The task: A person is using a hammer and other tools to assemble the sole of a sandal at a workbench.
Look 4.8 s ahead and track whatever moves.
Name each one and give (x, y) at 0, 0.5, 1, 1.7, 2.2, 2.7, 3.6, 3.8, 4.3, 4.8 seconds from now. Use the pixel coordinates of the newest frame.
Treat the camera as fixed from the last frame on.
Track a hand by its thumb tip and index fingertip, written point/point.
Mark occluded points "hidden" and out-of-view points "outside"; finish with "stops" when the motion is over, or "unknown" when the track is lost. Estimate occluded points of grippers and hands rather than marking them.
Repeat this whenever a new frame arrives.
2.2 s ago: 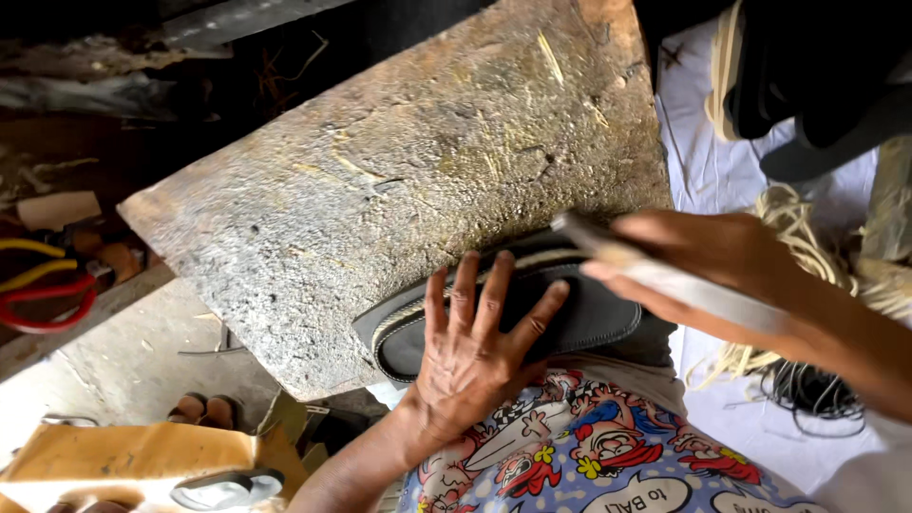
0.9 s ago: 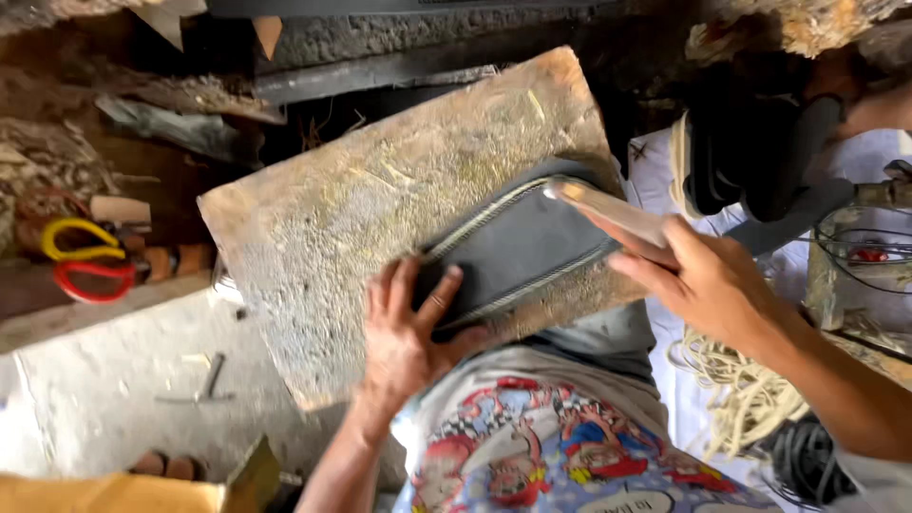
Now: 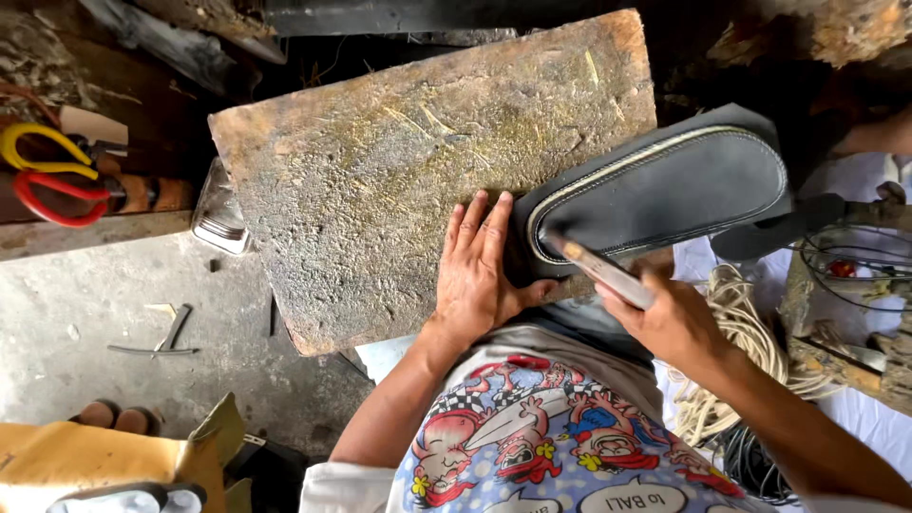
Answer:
metal-headed hammer: (606, 274) (694, 226) (646, 265) (586, 313) stops
stitched black sandal sole with rubber backing: (653, 192) (681, 173) (328, 202) (341, 351) stops
flat black rubber sheet: hidden hidden hidden (306, 240) (262, 306) (297, 298) (477, 210) stops
stitched black sandal sole with rope edge: hidden hidden hidden hidden outside outside (223, 408) (230, 430) (334, 371) (359, 352)
cream-colored scrap strip: hidden hidden hidden hidden hidden (331, 201) (495, 303) stops
left hand: (556, 291)/(506, 198) (589, 292)/(567, 194) (322, 404)/(236, 394) (300, 272)/(282, 283) (265, 320)/(256, 320) (251, 396)/(241, 371) (249, 462)/(323, 325) (224, 462)/(314, 342) (318, 391)/(382, 288) (313, 374)/(413, 297)
right hand: (619, 299)/(629, 284) (677, 291)/(671, 318) unknown

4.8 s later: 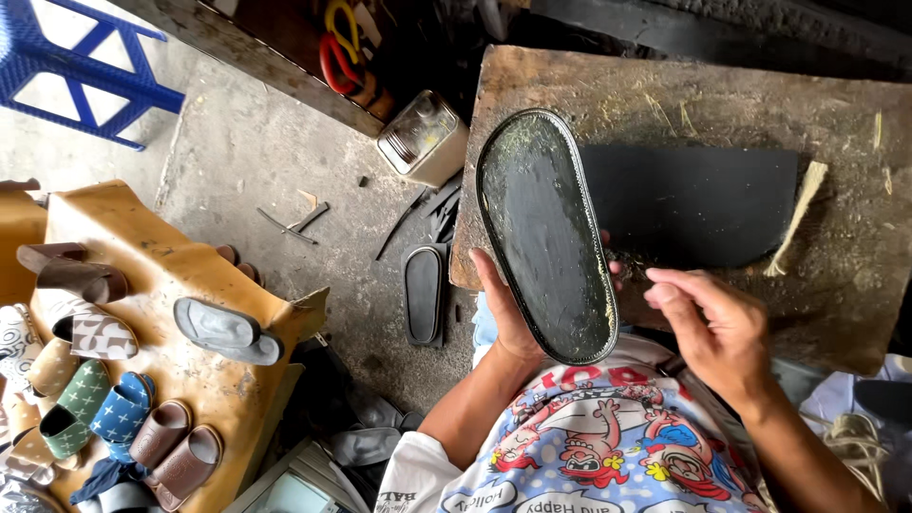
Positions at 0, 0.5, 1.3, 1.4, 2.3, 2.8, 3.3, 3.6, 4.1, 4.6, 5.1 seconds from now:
stitched black sandal sole with rope edge: (547, 237) (806, 323) (698, 336) (701, 303) (655, 279) (648, 242) (699, 252) (682, 281) (629, 287) (638, 253) (716, 232)
cream-colored scrap strip: (798, 214) (798, 214) (798, 214) (798, 214) (626, 61) hidden hidden hidden hidden hidden hidden
left hand: (473, 253)/(589, 231) (634, 391)/(651, 272) (562, 345)/(558, 299) (548, 324)/(537, 292) (500, 302)/(492, 258) (502, 284)/(472, 240) (555, 279)/(521, 226) (564, 288)/(558, 270) (582, 303)/(582, 268) (555, 271)/(551, 254) (558, 232)/(552, 225)
right hand: (664, 292)/(652, 275) (864, 389)/(893, 354) (797, 389)/(805, 354) (881, 379)/(847, 320) (719, 130)/(721, 99) (824, 145)/(808, 139) (886, 289)/(892, 305) (884, 295)/(861, 255) (626, 289)/(625, 246) (781, 290)/(818, 222) (891, 283)/(890, 261)

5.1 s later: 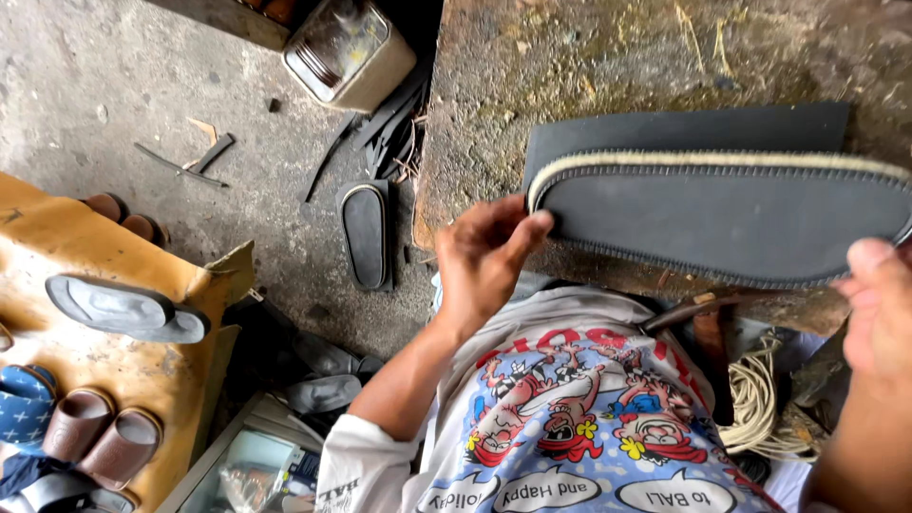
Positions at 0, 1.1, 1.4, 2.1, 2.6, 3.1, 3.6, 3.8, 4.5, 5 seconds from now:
stitched black sandal sole with rope edge: (724, 218) (693, 173) (695, 184) (699, 195) (694, 181) (717, 216) (719, 261) (718, 257) (699, 188) (698, 180)
left hand: (542, 220)/(531, 206) (544, 192)/(527, 189) (544, 203)/(531, 194) (541, 204)/(530, 200) (540, 197)/(527, 189) (549, 213)/(532, 204) (541, 200)/(518, 188) (542, 206)/(519, 189) (546, 202)/(532, 195) (545, 189)/(530, 187)
right hand: (867, 252)/(867, 225) (830, 179)/(830, 157) (825, 202)/(837, 166) (827, 216)/(843, 182) (817, 198)/(833, 165) (856, 244)/(867, 203) (871, 336)/(911, 324) (860, 322)/(885, 298) (832, 216)/(846, 184) (813, 198)/(836, 181)

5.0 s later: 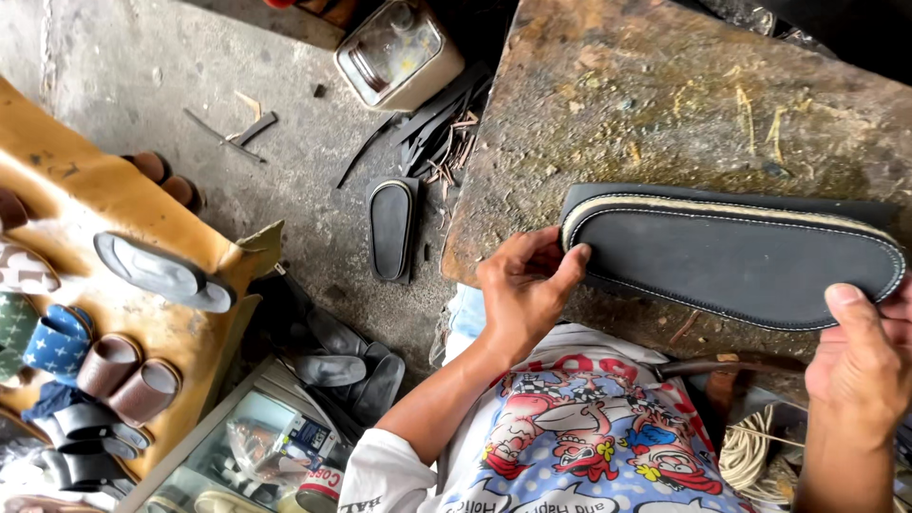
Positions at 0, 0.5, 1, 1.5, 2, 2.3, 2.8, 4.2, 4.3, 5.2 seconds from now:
flat black rubber sheet: (730, 198) (730, 198) (778, 225) (756, 212) (687, 267) (799, 294) (770, 226) (704, 218) (704, 218) (720, 218)
stitched black sandal sole with rope edge: (734, 261) (752, 277) (789, 286) (747, 285) (860, 389) outside outside (805, 360) (790, 366) (810, 317)
left hand: (581, 249)/(567, 242) (578, 259)/(562, 236) (610, 331)/(587, 327) (746, 221)/(730, 242) (821, 208)/(817, 159) (696, 335)/(686, 253) (660, 280)/(600, 180) (646, 354)/(637, 277) (633, 337)/(631, 287) (623, 327)/(646, 201)
right hand: (846, 293)/(873, 279) (869, 319)/outside (909, 294)/(910, 275) (892, 258)/(888, 243) unknown

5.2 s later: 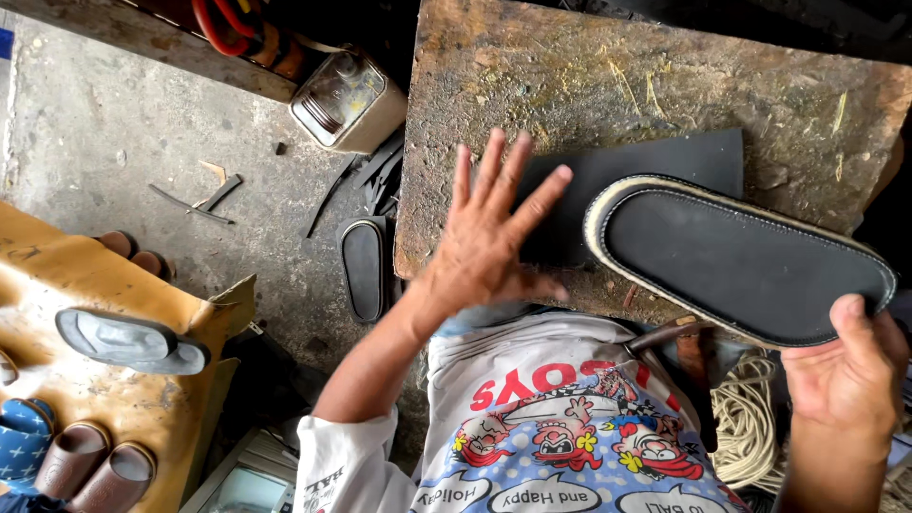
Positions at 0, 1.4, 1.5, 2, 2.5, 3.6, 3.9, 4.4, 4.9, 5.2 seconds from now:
stitched black sandal sole with rope edge: (741, 261) (690, 355) (696, 357) (702, 357) (721, 343) (697, 231) (680, 251) (668, 223) (630, 196) (633, 203)
left hand: (569, 296)/(555, 169) (592, 363)/(591, 303) (592, 367)/(595, 305) (593, 373)/(603, 320) (581, 346)/(588, 286) (526, 246)/(522, 217) (516, 255)/(506, 226) (505, 233)/(493, 212) (495, 222)/(487, 207) (496, 225)/(487, 210)
right hand: (845, 303)/(847, 257) (618, 347)/(632, 294) (619, 351)/(646, 288) (616, 348)/(614, 319) (834, 348)/(895, 300) (858, 280)/(843, 304) (804, 276)/(804, 246) (796, 233)/(797, 225) (743, 196)/(757, 158) (748, 203)/(758, 165)

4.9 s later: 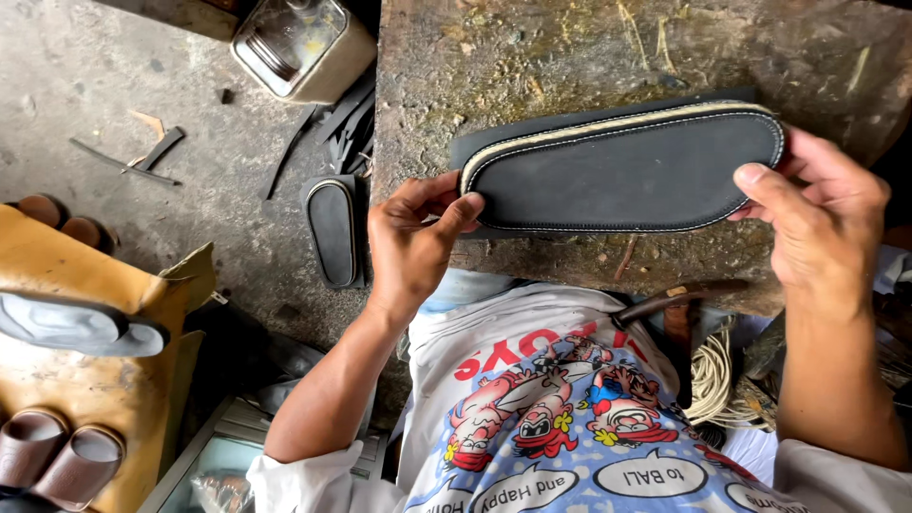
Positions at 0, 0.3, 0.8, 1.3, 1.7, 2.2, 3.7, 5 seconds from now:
stitched black sandal sole with rope edge: (624, 170) (627, 177) (626, 180) (625, 177) (623, 178) (629, 183) (628, 211) (624, 155)
left hand: (476, 199)/(467, 181) (477, 203)/(466, 184) (473, 208)/(463, 191) (478, 206)/(464, 190) (475, 208)/(461, 192) (472, 205)/(459, 184) (465, 183)/(445, 164) (449, 125)/(530, 127)
right hand: (744, 170)/(759, 126) (746, 178)/(758, 134) (745, 180)/(759, 134) (749, 179)/(761, 128) (744, 179)/(757, 131) (745, 189)/(752, 142) (736, 251)/(735, 245) (710, 171)/(725, 127)

